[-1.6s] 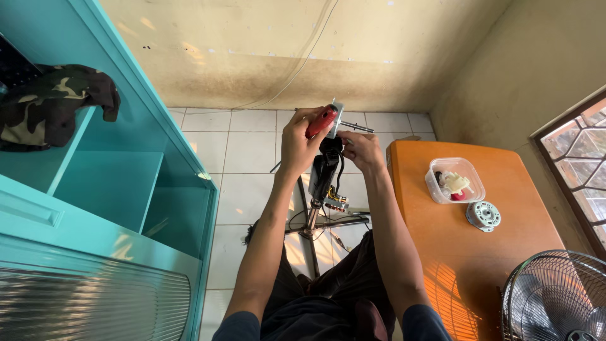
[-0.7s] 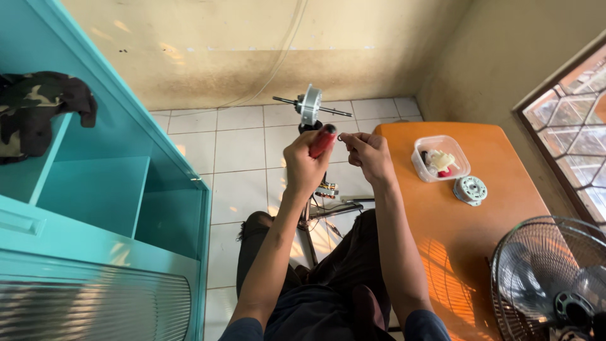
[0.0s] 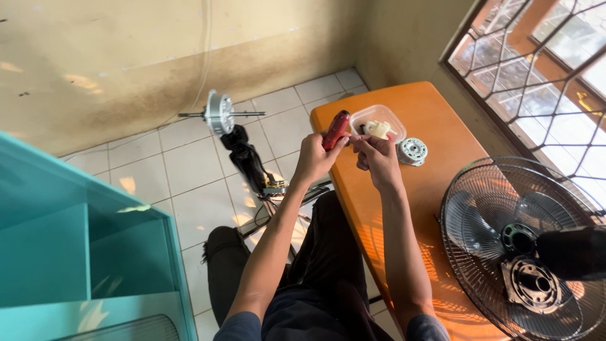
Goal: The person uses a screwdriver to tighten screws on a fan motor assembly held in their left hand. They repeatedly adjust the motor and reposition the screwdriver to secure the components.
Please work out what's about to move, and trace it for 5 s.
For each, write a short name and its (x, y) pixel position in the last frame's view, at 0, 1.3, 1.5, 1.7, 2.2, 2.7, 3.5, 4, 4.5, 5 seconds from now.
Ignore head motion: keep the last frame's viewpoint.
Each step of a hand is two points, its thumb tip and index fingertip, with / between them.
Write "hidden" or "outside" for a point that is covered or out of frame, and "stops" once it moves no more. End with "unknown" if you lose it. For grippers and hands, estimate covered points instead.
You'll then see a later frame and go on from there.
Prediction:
red-handled screwdriver: (334, 133) (366, 117) (371, 118) (371, 120) (374, 120) (374, 118) (317, 112) (273, 117) (263, 116) (261, 117)
metal rotor with shaft: (216, 115) (216, 115) (216, 115) (216, 115) (216, 115) (216, 115) (216, 115) (238, 120) stops
left hand: (347, 139)/(346, 136) (367, 121)/(362, 119) (367, 125)/(364, 121) (365, 126)/(363, 121) (370, 125)/(368, 120) (372, 130)/(370, 126) (271, 151)/(272, 138) (200, 108)/(204, 95) stops
right hand: (356, 136)/(354, 142) (387, 136)/(388, 129) (384, 137)/(384, 131) (384, 138)/(383, 132) (386, 127)/(388, 126) (371, 122)/(367, 126) (312, 122)/(311, 121) (250, 124)/(256, 113) (244, 116)/(244, 115) (241, 115)/(240, 115)

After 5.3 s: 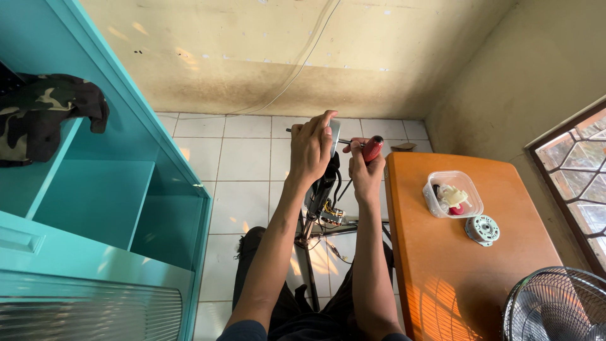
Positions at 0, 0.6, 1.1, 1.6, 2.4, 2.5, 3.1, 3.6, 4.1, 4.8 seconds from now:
red-handled screwdriver: (370, 151) (369, 143) (361, 154) (354, 158) stops
metal rotor with shaft: (341, 141) (341, 137) (318, 138) (321, 146) (323, 146) (323, 146) (323, 147) (319, 151) (318, 154) (320, 156)
left hand: (326, 128)/(335, 112) (333, 132)/(324, 109) (316, 148)/(310, 129) (320, 155)/(310, 140) (334, 157)/(311, 138) (332, 156)/(316, 136) (334, 155)/(317, 136) (330, 156)/(314, 141) (331, 158)/(314, 142) (328, 165)/(321, 141)
right hand: (355, 144)/(353, 142) (354, 139)/(352, 135) (334, 157)/(344, 139) stops

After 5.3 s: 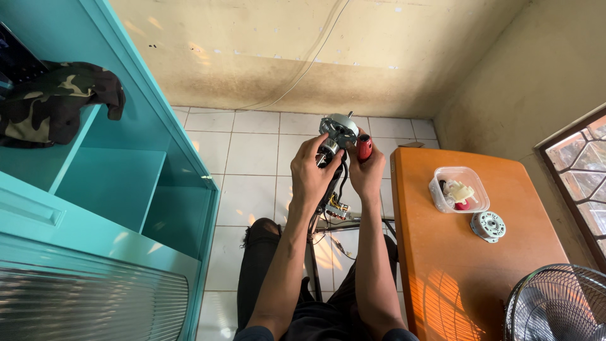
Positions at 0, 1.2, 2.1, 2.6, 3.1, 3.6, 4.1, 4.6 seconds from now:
red-handled screwdriver: (365, 149) (395, 156) (375, 168) (357, 149) (375, 143) (361, 146) (359, 148) (339, 150)
metal rotor with shaft: (328, 149) (331, 126) (341, 133) (337, 134) (337, 137) (336, 137) (339, 138) (332, 135)
left hand: (340, 151)/(325, 133) (330, 132)/(324, 120) (340, 150)/(339, 144) (327, 149)/(328, 142) (328, 149)/(331, 144) (327, 148)/(330, 143) (331, 149)/(332, 145) (323, 144)/(327, 145)
right hand: (348, 143)/(355, 128) (377, 147)/(381, 146) (349, 164)/(351, 160) (356, 167)/(356, 154) (369, 157)/(374, 142) (356, 160)/(360, 147) (349, 164)/(354, 155) (336, 167)/(341, 154)

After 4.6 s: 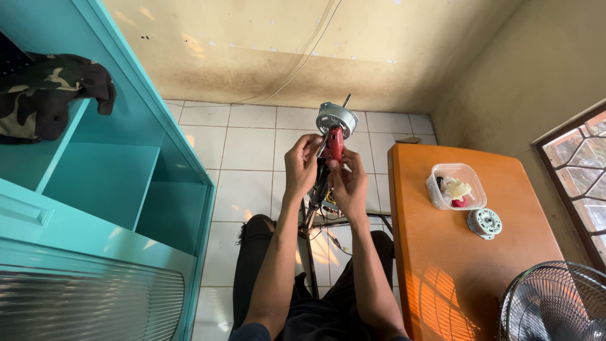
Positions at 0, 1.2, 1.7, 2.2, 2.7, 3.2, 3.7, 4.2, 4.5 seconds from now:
red-handled screwdriver: (335, 146) (349, 141) (387, 153) (468, 186) (487, 198) (484, 195) (488, 186) (454, 173) (426, 159)
small dark washer: hidden (305, 140) (357, 148) (446, 183) hidden hidden hidden hidden hidden
left hand: (320, 139)/(324, 140) (300, 136)/(307, 147) (351, 149)/(353, 143) (440, 182)/(443, 179) (460, 192)/(460, 189) (456, 190)/(460, 187) (462, 198)/(466, 189) (432, 187)/(436, 173) (380, 157)/(379, 143)
right hand: (332, 163)/(338, 150) (345, 158)/(350, 143) (373, 156)/(368, 150) (453, 186)/(447, 190) (474, 199)/(474, 212) (474, 198)/(474, 209) (474, 185)/(470, 192) (440, 173)/(437, 183) (404, 157)/(403, 159)

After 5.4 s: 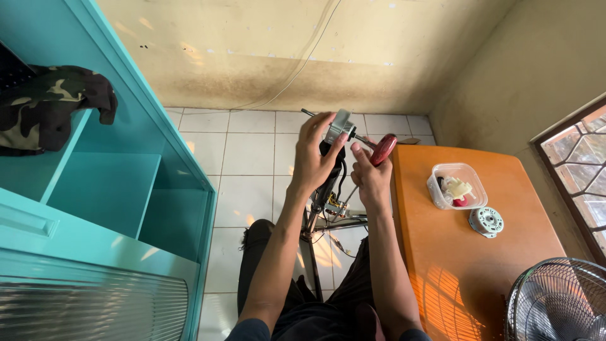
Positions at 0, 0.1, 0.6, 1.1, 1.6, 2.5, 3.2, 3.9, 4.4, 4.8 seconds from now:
red-handled screwdriver: (382, 152) (383, 150) (374, 145) (393, 168) (426, 189) (499, 252) (475, 247) (487, 247) (460, 231) (439, 222)
metal rotor with shaft: (351, 134) (350, 135) (346, 138) (361, 160) (399, 185) (518, 244) (506, 243) (519, 253) (581, 280) (581, 280)
left hand: (343, 137)/(333, 116) (341, 135)/(332, 114) (328, 144)/(322, 116) (329, 138)/(325, 128) (348, 150)/(336, 132) (488, 241)/(487, 225) (468, 247)/(467, 238) (476, 244)/(473, 235) (464, 237)/(462, 224) (445, 220)/(441, 208)
right hand: (357, 149)/(363, 139) (359, 145)/(362, 137) (356, 143)/(353, 157) (372, 164)/(371, 180) (404, 184)/(396, 196) (482, 247)/(477, 255) (466, 256)/(466, 260) (475, 248)/(481, 260) (446, 233)/(451, 229) (426, 229)/(429, 219)

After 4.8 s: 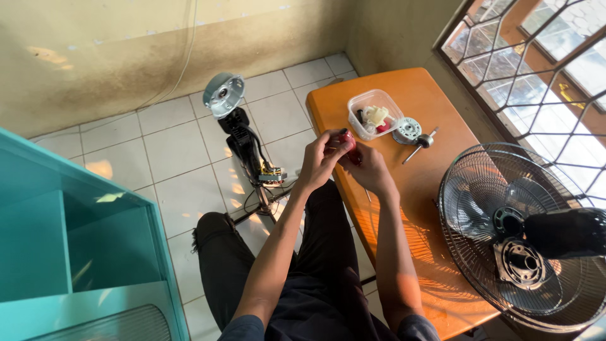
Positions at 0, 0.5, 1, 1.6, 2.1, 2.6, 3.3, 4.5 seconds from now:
red-handled screwdriver: (350, 148) (389, 160) (406, 151) (398, 150) (400, 156) (397, 151) (403, 151) (398, 151)
metal rotor with shaft: (424, 141) (452, 137) (469, 134) (450, 155) (449, 162) (436, 138) (435, 144) (432, 137)
left hand: (349, 144)/(347, 134) (400, 142)/(402, 145) (417, 145)/(414, 150) (405, 157)/(400, 147) (403, 162)/(406, 150) (400, 157)/(402, 145) (402, 155)/(409, 145) (399, 160)/(399, 147)
right hand: (344, 158)/(345, 149) (427, 164)/(456, 147) (438, 156)/(447, 156) (409, 160)/(407, 173) (409, 161)/(405, 175) (405, 155)/(406, 163) (408, 154)/(408, 158) (411, 154)/(412, 158)

